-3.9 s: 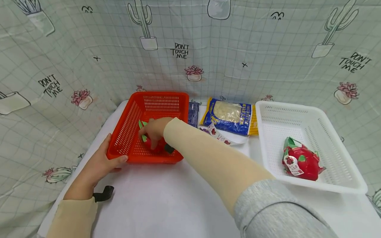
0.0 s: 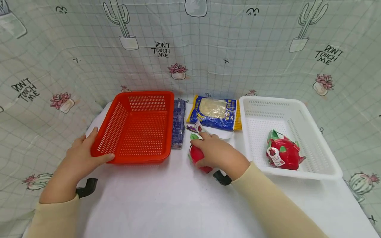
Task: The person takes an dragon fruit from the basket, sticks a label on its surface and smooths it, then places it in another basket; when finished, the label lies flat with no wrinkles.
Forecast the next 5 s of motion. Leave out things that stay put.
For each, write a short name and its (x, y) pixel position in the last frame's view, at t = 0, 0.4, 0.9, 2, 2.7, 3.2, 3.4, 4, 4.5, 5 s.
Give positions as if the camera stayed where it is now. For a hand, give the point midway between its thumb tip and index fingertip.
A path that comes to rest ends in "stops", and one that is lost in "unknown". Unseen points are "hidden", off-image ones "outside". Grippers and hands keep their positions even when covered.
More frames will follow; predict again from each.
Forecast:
red toy dragon fruit with green leaves: (201, 155) (204, 149) (204, 149) (205, 153) (208, 156) stops
dragon fruit sticker label: (208, 135) (208, 135) (211, 137) (209, 109) (220, 126) (218, 133) (218, 133) (224, 121) (236, 120) (239, 120)
white sticker backing strip with a label: (211, 132) (211, 132) (219, 135) (212, 110) (226, 118) (222, 124) (222, 124) (214, 117) (221, 122) (228, 142)
left hand: (111, 138) (189, 124) (208, 134) (212, 102) (218, 123) (218, 124) (216, 123) (201, 110) (209, 114) (222, 127)
right hand: (195, 153) (182, 176) (189, 178) (199, 159) (220, 120) (220, 122) (221, 123) (231, 119) (248, 115) (252, 114)

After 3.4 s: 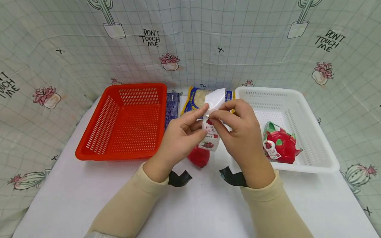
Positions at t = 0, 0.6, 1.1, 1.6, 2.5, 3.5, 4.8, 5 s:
dragon fruit sticker label: (211, 127) (216, 114) (230, 114) (234, 114) (230, 115) (237, 111) (208, 152) (207, 152)
white sticker backing strip with a label: (212, 119) (205, 111) (213, 116) (221, 136) (218, 131) stops
left hand: (208, 117) (193, 103) (202, 107) (217, 120) (205, 150) stops
right hand: (213, 117) (224, 113) (241, 108) (245, 107) (236, 107) (245, 102) (205, 149) (204, 150)

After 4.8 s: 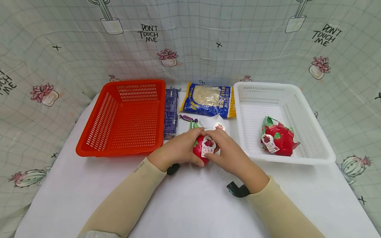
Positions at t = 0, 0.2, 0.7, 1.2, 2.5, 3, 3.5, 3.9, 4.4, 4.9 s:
right hand: (204, 144) (204, 145) (203, 142) (205, 140) (207, 145) (208, 144) (210, 140) stops

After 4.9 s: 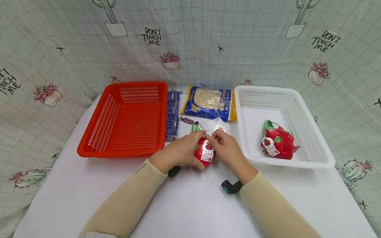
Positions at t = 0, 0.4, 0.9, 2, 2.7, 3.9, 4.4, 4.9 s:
red toy dragon fruit with green leaves: (204, 149) (204, 149) (201, 148) (197, 149) (229, 139) (258, 128) (255, 136) (255, 137)
dragon fruit sticker label: (207, 151) (207, 151) (204, 148) (202, 153) (241, 147) (267, 126) (260, 134) (257, 134)
left hand: (207, 150) (207, 150) (204, 146) (185, 130) (201, 128) (249, 140) stops
right hand: (211, 141) (213, 143) (205, 138) (193, 157) (225, 148) (255, 131) (251, 138) (249, 139)

